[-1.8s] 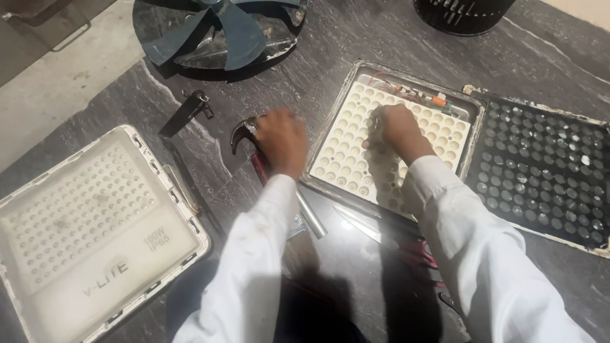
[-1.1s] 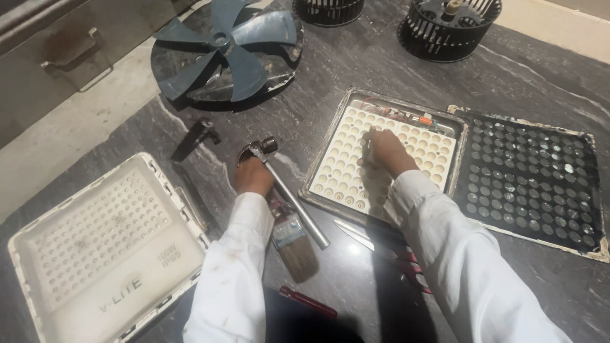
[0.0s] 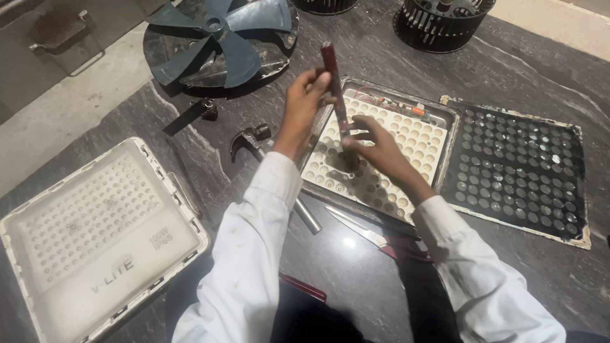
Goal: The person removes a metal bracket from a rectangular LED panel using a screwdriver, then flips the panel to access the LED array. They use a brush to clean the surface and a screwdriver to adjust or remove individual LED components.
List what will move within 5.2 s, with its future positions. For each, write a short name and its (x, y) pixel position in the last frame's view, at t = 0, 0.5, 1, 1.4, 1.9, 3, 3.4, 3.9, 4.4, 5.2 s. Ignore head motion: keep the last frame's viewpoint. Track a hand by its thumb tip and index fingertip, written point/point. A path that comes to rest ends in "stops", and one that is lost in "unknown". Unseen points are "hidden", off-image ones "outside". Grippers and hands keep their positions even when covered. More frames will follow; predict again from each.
red-handled paintbrush: (341, 114) (307, 136) (290, 151) stops
red-handled screwdriver: (301, 287) (301, 287) (301, 287) (302, 285) (343, 258) (416, 117) (430, 107) (434, 105) (426, 92) (417, 94)
left hand: (329, 77)/(331, 76) (261, 149)/(229, 139) (267, 135)/(257, 126) (311, 120)/(312, 126) (350, 124)/(346, 115) (370, 162)/(374, 153) (373, 148)/(377, 128) (386, 148)/(398, 128) (385, 150)/(394, 134) (377, 153)/(382, 133)
right hand: (345, 140)/(350, 118) (331, 146)/(329, 140) (280, 192)/(282, 188) (278, 265)/(284, 256) (313, 242)/(316, 230) (416, 114)/(420, 97) (430, 101)/(445, 87) (434, 100)/(444, 89) (413, 106)/(433, 84) (414, 83)/(423, 81)

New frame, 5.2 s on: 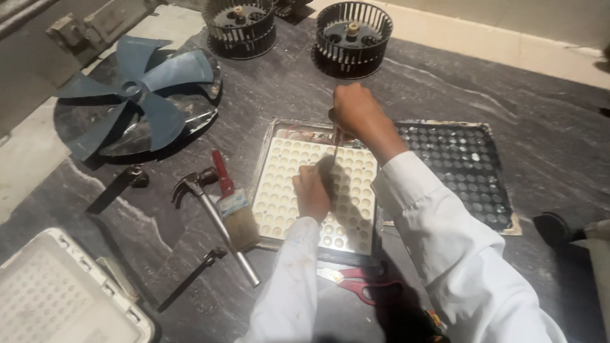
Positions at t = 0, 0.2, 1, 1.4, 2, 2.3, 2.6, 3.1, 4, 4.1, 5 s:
red-handled screwdriver: (338, 127) (341, 130) (344, 129) (345, 127) (347, 137) (353, 138) (349, 134) (346, 132) (345, 133) (348, 136) (382, 142)
left hand: (322, 183)/(321, 163) (329, 190)/(327, 172) (331, 179)/(328, 155) (330, 179)/(332, 162) (330, 179)/(330, 164) (340, 182)/(326, 160) (341, 180)/(321, 163) (343, 179)/(320, 161) (343, 180)/(323, 161) (343, 180)/(323, 161) (349, 185)/(341, 161)
right hand: (336, 115)/(344, 112) (340, 138)/(342, 125) (340, 127)/(338, 121) (344, 128)/(334, 111) (352, 133)/(351, 123) (357, 124)/(363, 128) (349, 120)/(363, 128) (335, 143)/(327, 116) (345, 131)/(341, 130) (345, 136)/(343, 110) (392, 139)/(389, 137)

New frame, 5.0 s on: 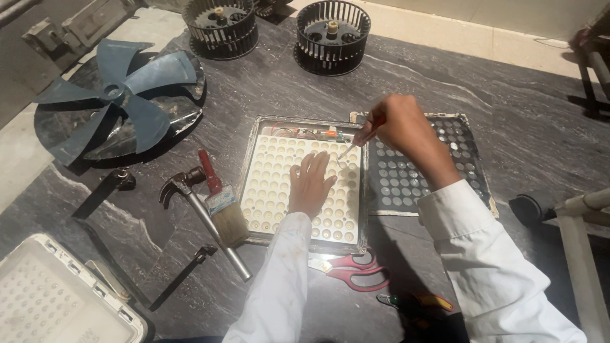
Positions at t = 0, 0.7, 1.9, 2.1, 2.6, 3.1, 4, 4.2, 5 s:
red-handled screwdriver: (363, 134) (354, 140) (417, 150) (441, 166) (430, 162) (414, 151) (374, 143) (373, 142) (361, 131)
left hand: (335, 179)/(327, 156) (324, 171)/(326, 163) (348, 181)/(360, 176) (403, 192)/(409, 192) (395, 185)/(395, 183) (363, 173)/(358, 163) (358, 183)/(341, 156) (360, 183)/(344, 158) (360, 184)/(338, 159)
right hand: (372, 130)/(369, 129) (366, 135)/(363, 133) (436, 149)/(433, 140) (457, 164)/(454, 156) (445, 161)/(442, 152) (430, 148)/(432, 134) (383, 136)/(379, 129) (386, 135)/(382, 125) (361, 122)/(362, 120)

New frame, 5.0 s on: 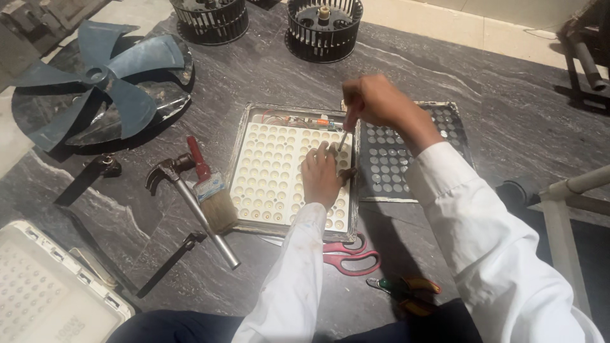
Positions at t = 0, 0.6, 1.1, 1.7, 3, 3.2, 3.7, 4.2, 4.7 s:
red-handled screwdriver: (352, 116) (355, 123) (345, 124) (348, 119) (358, 124) (355, 122) (355, 123) (365, 127) (362, 126)
right hand: (352, 108)/(353, 106) (348, 123)/(358, 95) (329, 101)/(356, 69) (349, 109)/(343, 111) (359, 107)/(367, 114) (354, 125)/(356, 98) (359, 123)/(357, 122) (363, 112)/(370, 121) (359, 110)/(369, 114)

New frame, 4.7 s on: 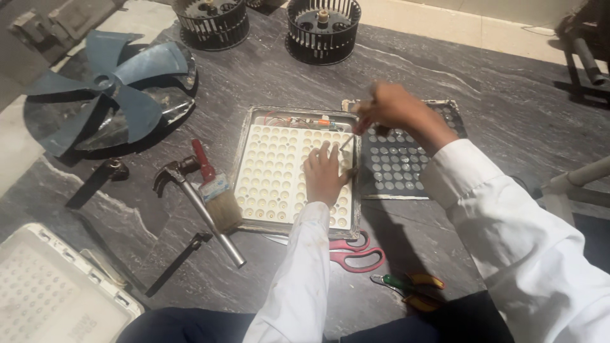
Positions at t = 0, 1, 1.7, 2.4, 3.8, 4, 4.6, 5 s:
red-handled screwdriver: (362, 125) (361, 124) (359, 121) (368, 123) (424, 138) (403, 143) (352, 166) (356, 174)
left hand: (351, 171)/(335, 142) (350, 171)/(337, 142) (351, 171)/(329, 142) (355, 169)/(329, 142) (357, 168)/(360, 157) (327, 177)/(327, 159) (325, 193)/(335, 185) (341, 229)/(337, 194)
right hand: (359, 110)/(369, 113) (363, 108)/(371, 99) (355, 123)/(357, 101) (378, 113)/(377, 106) (436, 126)/(438, 119) (415, 133)/(415, 125) (353, 167)/(363, 152) (355, 174)/(361, 159)

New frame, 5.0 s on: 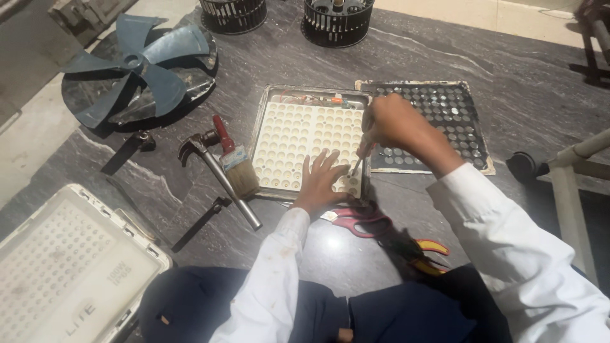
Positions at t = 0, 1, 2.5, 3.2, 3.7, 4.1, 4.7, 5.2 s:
red-handled screwdriver: (367, 145) (365, 130) (349, 120) (354, 119) (358, 117) (360, 120) (364, 126) (369, 129)
left hand: (351, 200)/(348, 168) (349, 185)/(347, 159) (342, 171)/(341, 145) (343, 171)/(340, 150) (348, 173)/(344, 148) stops
right hand: (366, 144)/(372, 130) (366, 126)/(369, 116) (342, 132)/(337, 115) (354, 118)/(351, 117) (347, 128)/(342, 104) (347, 128)/(345, 97) (365, 129)/(374, 127) (374, 119)/(382, 109)

